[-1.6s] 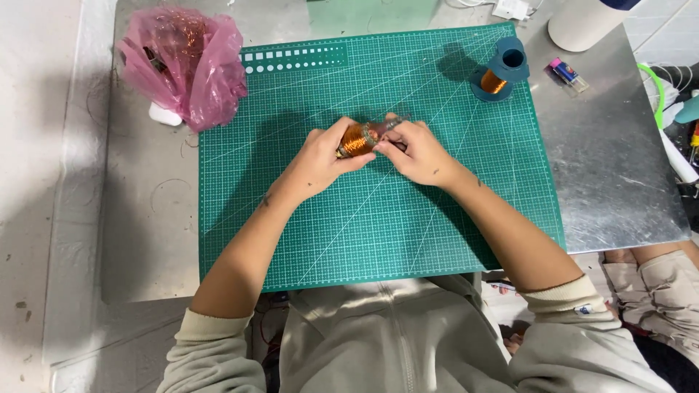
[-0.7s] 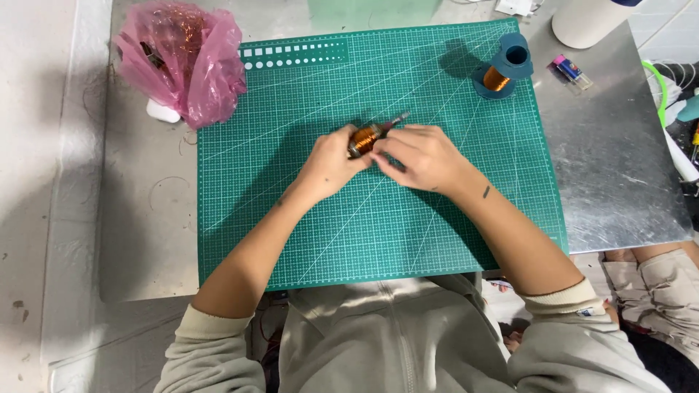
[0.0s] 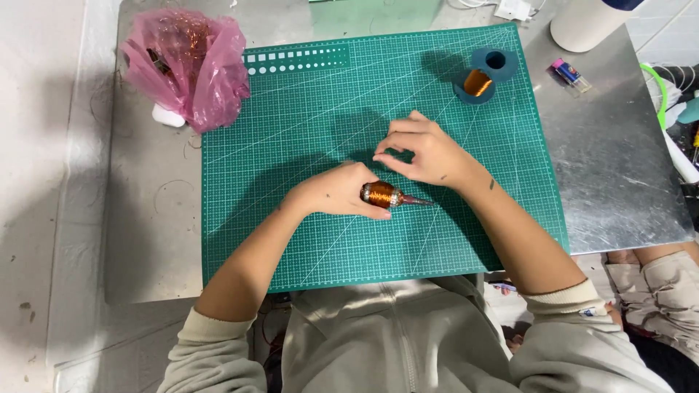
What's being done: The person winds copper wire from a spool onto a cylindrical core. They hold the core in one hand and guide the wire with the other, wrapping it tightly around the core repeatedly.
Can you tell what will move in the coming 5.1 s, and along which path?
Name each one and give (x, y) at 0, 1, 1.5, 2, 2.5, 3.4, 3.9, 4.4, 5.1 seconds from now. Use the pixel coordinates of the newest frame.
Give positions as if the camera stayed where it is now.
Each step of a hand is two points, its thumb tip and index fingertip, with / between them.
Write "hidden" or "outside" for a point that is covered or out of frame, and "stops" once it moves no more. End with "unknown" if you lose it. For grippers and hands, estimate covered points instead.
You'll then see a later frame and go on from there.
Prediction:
metal core wound with copper wire: (380, 194) (374, 200) (347, 127) (367, 201) (345, 153) (334, 113) (256, 77) (143, 72) (290, 94)
blue spool of copper wire: (484, 77) (437, 101) (423, 115) (396, 115) (398, 130) (397, 136) (422, 121) (490, 80) (487, 81)
left hand: (386, 212)/(373, 206) (376, 213)/(368, 209) (356, 140)/(353, 147) (367, 217)/(358, 217) (348, 169)/(329, 160) (346, 120)/(344, 132) (258, 72)/(280, 84) (128, 85)/(161, 68) (285, 95)/(314, 99)
right hand: (376, 156)/(378, 154) (374, 153)/(378, 151) (368, 159)/(369, 158) (365, 155)/(369, 151) (359, 166)/(360, 162) (389, 134)/(408, 131) (409, 114)/(439, 138) (505, 45)/(508, 78) (429, 110)/(438, 148)

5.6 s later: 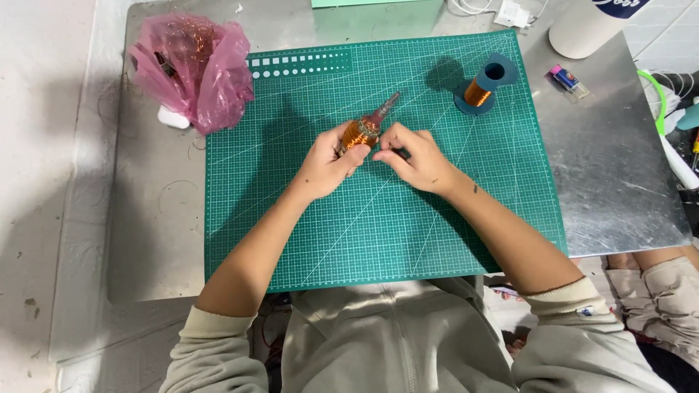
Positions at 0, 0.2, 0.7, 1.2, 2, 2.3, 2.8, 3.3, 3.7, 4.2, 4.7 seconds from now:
metal core wound with copper wire: (359, 133) (365, 149) (379, 183) (361, 136) (372, 162) (356, 135) (378, 200) (354, 140) (348, 141) (338, 128) (365, 186)
blue spool of copper wire: (485, 85) (485, 85) (485, 85) (485, 85) (470, 91) (466, 94) (431, 107) (418, 122) (418, 121) (418, 121) (408, 121)
left hand: (370, 146)/(368, 149) (378, 163)/(367, 153) (385, 202)/(378, 188) (376, 168)/(374, 141) (385, 176)/(370, 170) (370, 163)/(365, 140) (387, 216)/(366, 215) (378, 161)/(363, 160) (358, 153)/(345, 162) (348, 142)/(342, 143) (368, 202)/(357, 200)
right hand: (375, 153)/(384, 150) (385, 148)/(394, 149) (387, 142)/(386, 138) (378, 158)/(376, 157) (380, 155)/(381, 153) (376, 158)/(374, 157) (377, 156)/(378, 157) (369, 161)/(374, 163) (368, 160)/(367, 161) (365, 155)/(362, 155) (367, 155)/(373, 155)

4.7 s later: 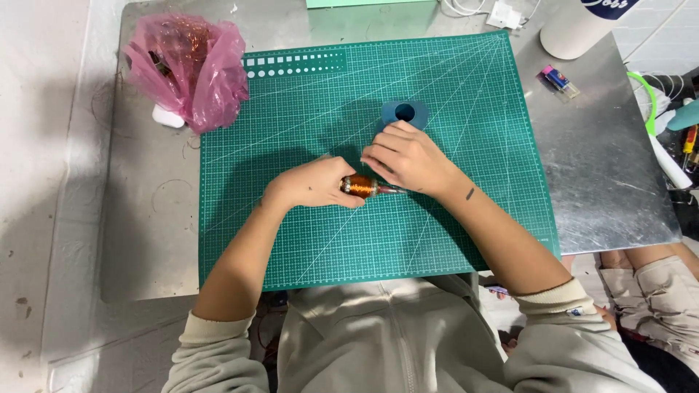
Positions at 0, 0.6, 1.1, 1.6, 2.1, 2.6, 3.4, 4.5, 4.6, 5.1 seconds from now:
metal core wound with copper wire: (360, 186) (342, 136) (340, 118) (317, 107) (313, 105) (232, 75) (262, 81) (360, 159) (364, 169) (372, 159)
blue spool of copper wire: (402, 121) (392, 128) (392, 128) (383, 129) (380, 128) (434, 110) (505, 98) stops
left hand: (363, 201)/(352, 200) (332, 161)/(324, 133) (351, 118)/(347, 131) (331, 106)/(328, 120) (323, 102)/(332, 110) (235, 73)/(251, 72) (272, 83)/(285, 84) (373, 171)/(362, 170) (376, 184)/(366, 179) (383, 171)/(374, 165)
right hand: (362, 155)/(368, 155) (354, 155)/(352, 149) (354, 156)/(349, 133) (383, 127)/(403, 128) (368, 134)/(388, 126) (419, 95)/(444, 117) (454, 74)/(465, 66) (376, 144)/(374, 147) (377, 143)/(375, 143) (378, 145)/(378, 143)

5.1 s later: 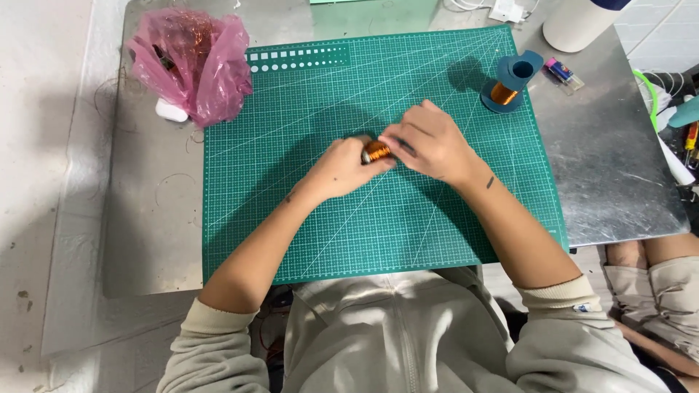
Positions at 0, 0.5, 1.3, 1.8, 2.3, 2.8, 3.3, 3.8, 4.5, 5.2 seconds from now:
metal core wound with copper wire: (377, 152) (354, 122) (369, 132) (377, 172) (363, 132) (370, 165) (360, 143) (330, 117) (330, 105) (325, 104)
blue spool of copper wire: (511, 83) (511, 83) (493, 75) (461, 81) (437, 95) (428, 105) (400, 113) (397, 117) (392, 124) (392, 124)
left hand: (388, 164)/(379, 159) (374, 127)/(367, 132) (378, 153)/(372, 140) (391, 188)/(382, 187) (365, 156)/(362, 139) (385, 181)/(367, 184) (360, 159)/(349, 151) (337, 137)/(326, 129) (345, 114)/(331, 126) (338, 102)/(333, 111)
right hand: (384, 136)/(384, 134) (384, 131)/(379, 132) (383, 142)/(382, 141) (387, 138)/(386, 140) (372, 147)/(372, 147) (375, 141)/(375, 143) (365, 153)/(368, 151) (355, 159)/(342, 131) (352, 155)/(345, 118) (333, 142)/(339, 88)

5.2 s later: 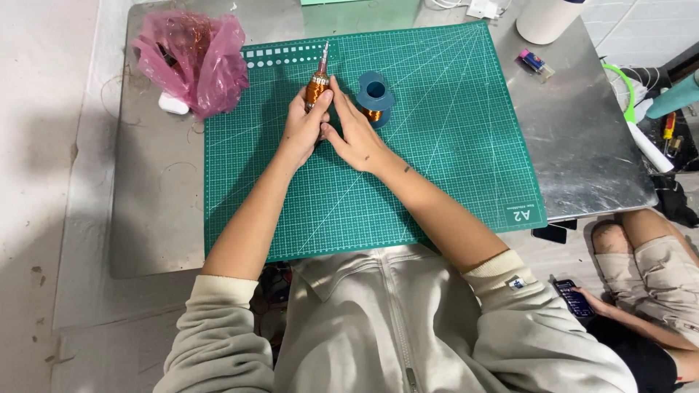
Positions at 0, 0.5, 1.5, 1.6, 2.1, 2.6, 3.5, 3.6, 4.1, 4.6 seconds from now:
metal core wound with copper wire: (317, 92) (311, 92) (260, 70) (247, 65) (284, 69) (345, 93) (369, 113) (373, 118) (367, 130) (374, 131)
blue spool of copper wire: (375, 102) (375, 102) (418, 100) (442, 95) (496, 75) stops
left hand: (329, 89)/(325, 99) (323, 88)/(325, 97) (271, 68)/(277, 71) (254, 62)/(265, 63) (293, 64)/(301, 61) (354, 93)/(358, 86) (374, 128)/(372, 100) (376, 133)/(374, 99) (362, 147)/(363, 114) (368, 145)/(365, 123)
right hand: (325, 126)/(329, 76) (321, 134)/(325, 82) (407, 84)/(423, 122) (430, 76)/(433, 115) (430, 58)/(443, 38) (358, 102)/(361, 102) (379, 98)/(372, 100) (377, 101)/(373, 111) (369, 112)/(367, 120) (373, 109)/(371, 113)

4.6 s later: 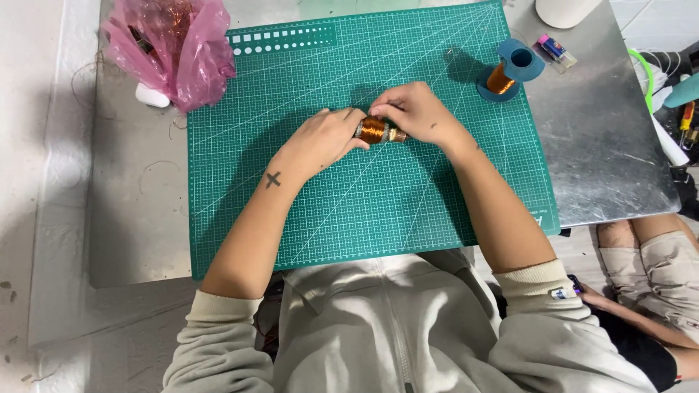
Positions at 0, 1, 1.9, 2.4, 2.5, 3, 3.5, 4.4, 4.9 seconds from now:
metal core wound with copper wire: (372, 131) (343, 94) (339, 84) (356, 107) (370, 122) (364, 97) (348, 117) (351, 94) (305, 57)
blue spool of copper wire: (510, 71) (510, 71) (451, 88) (453, 86) (455, 85) (447, 97) (418, 98) (401, 104) (393, 107)
left hand: (366, 147)/(362, 121) (340, 109)/(334, 84) (344, 102)/(328, 73) (354, 122)/(348, 102) (366, 137)/(362, 113) (370, 118)/(359, 80) (344, 135)/(341, 112) (357, 111)/(356, 77) (313, 70)/(313, 48)
right hand: (371, 106)/(369, 111) (363, 126)/(363, 135) (371, 125)/(361, 127) (386, 108)/(373, 114) (391, 99)/(378, 104) (383, 119)/(380, 132) (364, 116)/(362, 118) (370, 107)/(370, 110) (378, 99)/(400, 121)

